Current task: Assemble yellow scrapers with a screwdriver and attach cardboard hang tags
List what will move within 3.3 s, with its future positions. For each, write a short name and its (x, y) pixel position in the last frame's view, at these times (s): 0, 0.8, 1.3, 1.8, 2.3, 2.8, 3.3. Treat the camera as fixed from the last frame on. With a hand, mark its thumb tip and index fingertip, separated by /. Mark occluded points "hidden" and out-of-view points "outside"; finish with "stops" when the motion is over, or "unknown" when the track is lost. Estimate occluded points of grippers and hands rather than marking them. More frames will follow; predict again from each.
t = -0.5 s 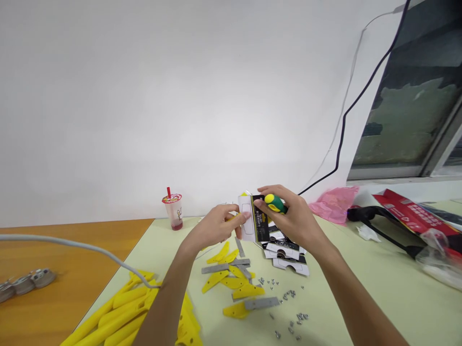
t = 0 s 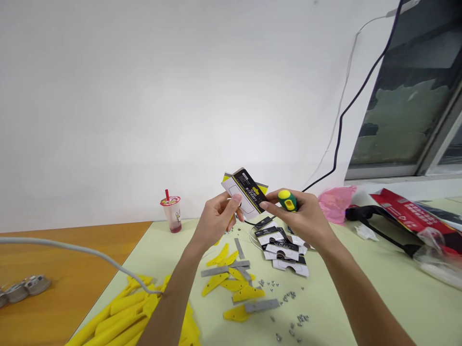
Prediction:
green and yellow screwdriver: (288, 201) (295, 194) (312, 199) (373, 234) (364, 260) (373, 271) (386, 263)
yellow scraper: (232, 217) (234, 210) (247, 218) (409, 310) (395, 324) (410, 343) (423, 321)
black and white cardboard hang tag: (245, 193) (245, 194) (260, 199) (348, 253) (344, 275) (350, 287) (367, 274)
left hand: (242, 195)/(245, 202) (248, 203)/(246, 215) (269, 208)/(269, 224) (243, 202)/(248, 201) (238, 213)/(242, 211) (230, 216)/(234, 214) (237, 221)/(239, 223)
right hand: (261, 202)/(265, 200) (267, 191)/(271, 191) (282, 197)/(289, 195) (353, 248)/(361, 246) (351, 265)/(348, 268) (350, 254)/(363, 259) (366, 255)/(379, 262)

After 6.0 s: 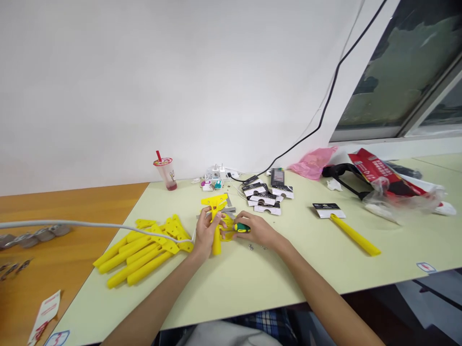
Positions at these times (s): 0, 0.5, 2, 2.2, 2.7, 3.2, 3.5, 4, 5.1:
green and yellow screwdriver: (243, 228) (236, 236) (246, 194) (247, 200) (244, 202) (243, 202) (248, 200) (248, 198) (253, 210)
yellow scraper: (216, 225) (218, 234) (212, 233) (215, 238) (216, 237) (213, 239) (211, 239) (215, 239) (216, 242)
yellow plastic clamp plate: hidden hidden (233, 195) (234, 203) (233, 207) (238, 208) (240, 200) (246, 208) hidden
left hand: (223, 213)/(214, 210) (225, 216)/(220, 215) (214, 210)/(213, 215) (220, 213)/(219, 219) (221, 214)/(225, 216) (218, 213)/(224, 216) (221, 218)/(227, 223) (215, 216)/(233, 220) (207, 211)/(232, 217)
right hand: (233, 235)/(233, 227) (238, 238)/(229, 234) (233, 194)/(236, 196) (234, 202)/(238, 199) (232, 208)/(235, 204) (233, 204)/(235, 205) (239, 197)/(243, 205) (236, 199)/(243, 201) (247, 224)/(256, 215)

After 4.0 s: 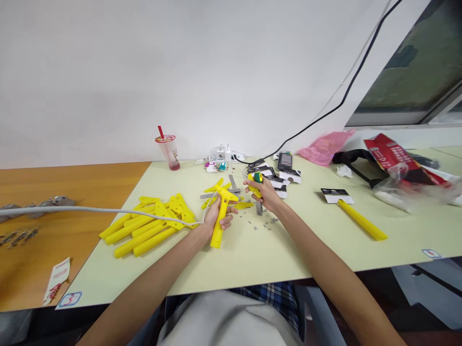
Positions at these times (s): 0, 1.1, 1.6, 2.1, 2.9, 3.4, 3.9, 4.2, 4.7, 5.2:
green and yellow screwdriver: (257, 178) (259, 192) (258, 193) (243, 171) (226, 182) (227, 182) (228, 176) (226, 177) (231, 178) (232, 194)
yellow scraper: (220, 217) (222, 220) (221, 221) (222, 223) (224, 229) (222, 231) (222, 228) (222, 230) (221, 227) (218, 222)
gray metal scraper blade: (259, 208) (260, 210) (262, 209) (254, 205) (235, 197) (233, 198) (229, 196) (230, 195) (226, 195) (219, 192)
left hand: (221, 195)/(239, 200) (213, 189)/(238, 197) (216, 189)/(239, 197) (225, 191)/(241, 204) (237, 200)/(238, 206) (233, 195)/(237, 204) (232, 194)/(235, 203) (233, 195)/(237, 203) (231, 193)/(234, 203) (221, 187)/(227, 200)
right hand: (245, 178)/(251, 181) (252, 205)/(262, 197) (253, 200)/(261, 198) (235, 181)/(247, 178) (223, 191)/(232, 187) (224, 194)/(232, 189) (222, 186)/(234, 182) (221, 188)/(232, 184) (227, 188)/(238, 183) (236, 210)/(232, 199)

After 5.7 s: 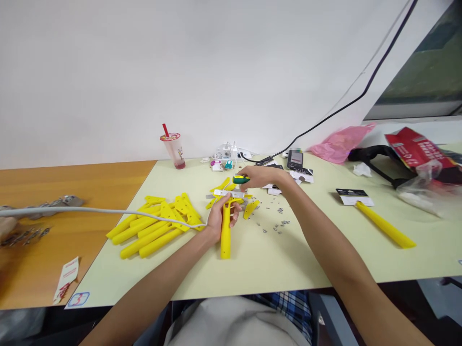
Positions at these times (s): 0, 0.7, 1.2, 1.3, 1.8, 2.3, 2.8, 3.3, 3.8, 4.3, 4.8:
green and yellow screwdriver: (241, 180) (239, 177) (238, 175) (238, 172) (231, 179) (233, 182) (232, 182) (232, 186) stops
left hand: (233, 190)/(238, 207) (229, 190)/(231, 202) (231, 191)/(234, 201) (231, 192)/(235, 201) (234, 195)/(236, 204) (234, 194)/(236, 205) (234, 197)/(236, 208) (235, 199)/(237, 207) (243, 201)/(238, 206) stops
right hand: (242, 191)/(246, 184) (238, 211)/(234, 198) (237, 185)/(235, 176) (237, 183)/(237, 175) (230, 188)/(234, 184) (228, 194)/(237, 188) (231, 192)/(240, 186) (235, 196)/(244, 188) (233, 202)/(241, 195) stops

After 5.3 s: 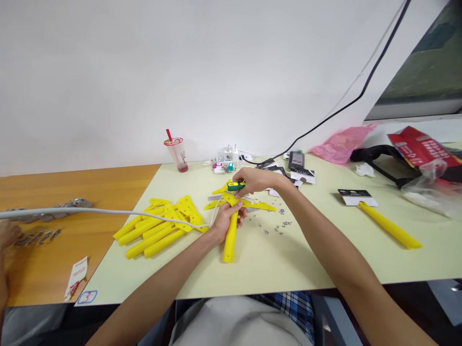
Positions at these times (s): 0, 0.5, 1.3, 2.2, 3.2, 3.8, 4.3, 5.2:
green and yellow screwdriver: (236, 185) (237, 183) (238, 180) (237, 184) (248, 167) (253, 190) (255, 198) (253, 184)
left hand: (247, 201)/(242, 209) (244, 200)/(242, 208) (241, 198)/(241, 207) (247, 201)/(246, 210) (247, 201)/(241, 210) (242, 198)/(234, 207) (243, 197)/(235, 207) (238, 199)/(242, 199)
right hand: (237, 200)/(243, 189) (237, 197)/(244, 185) (235, 196)/(242, 186) (235, 201)/(243, 189) (243, 178)/(246, 170) (253, 193)/(248, 184) (254, 200)/(249, 190) (251, 182)/(248, 174)

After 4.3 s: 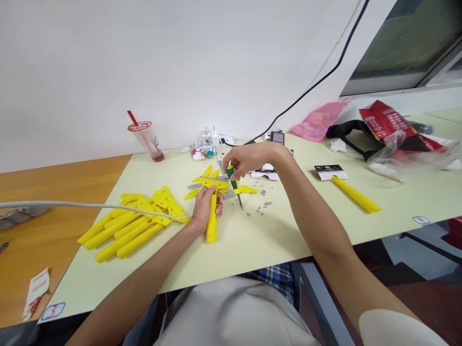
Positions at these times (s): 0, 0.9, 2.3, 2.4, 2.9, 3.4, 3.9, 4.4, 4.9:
green and yellow screwdriver: (234, 183) (229, 168) (234, 163) (237, 169) (248, 187) (251, 190) (253, 189) (251, 192) (228, 178)
left hand: (221, 183)/(215, 194) (218, 185)/(223, 185) (217, 185)/(227, 187) (216, 185)/(227, 185) (214, 183)/(223, 185) (212, 181)/(221, 184) stops
right hand: (232, 185)/(228, 175) (227, 166)/(224, 157) (224, 159)/(224, 154) (224, 166)/(225, 162) (237, 208)/(239, 196) (243, 199)/(242, 196) (244, 196)/(240, 196) (242, 195)/(234, 194) (239, 183)/(230, 180)

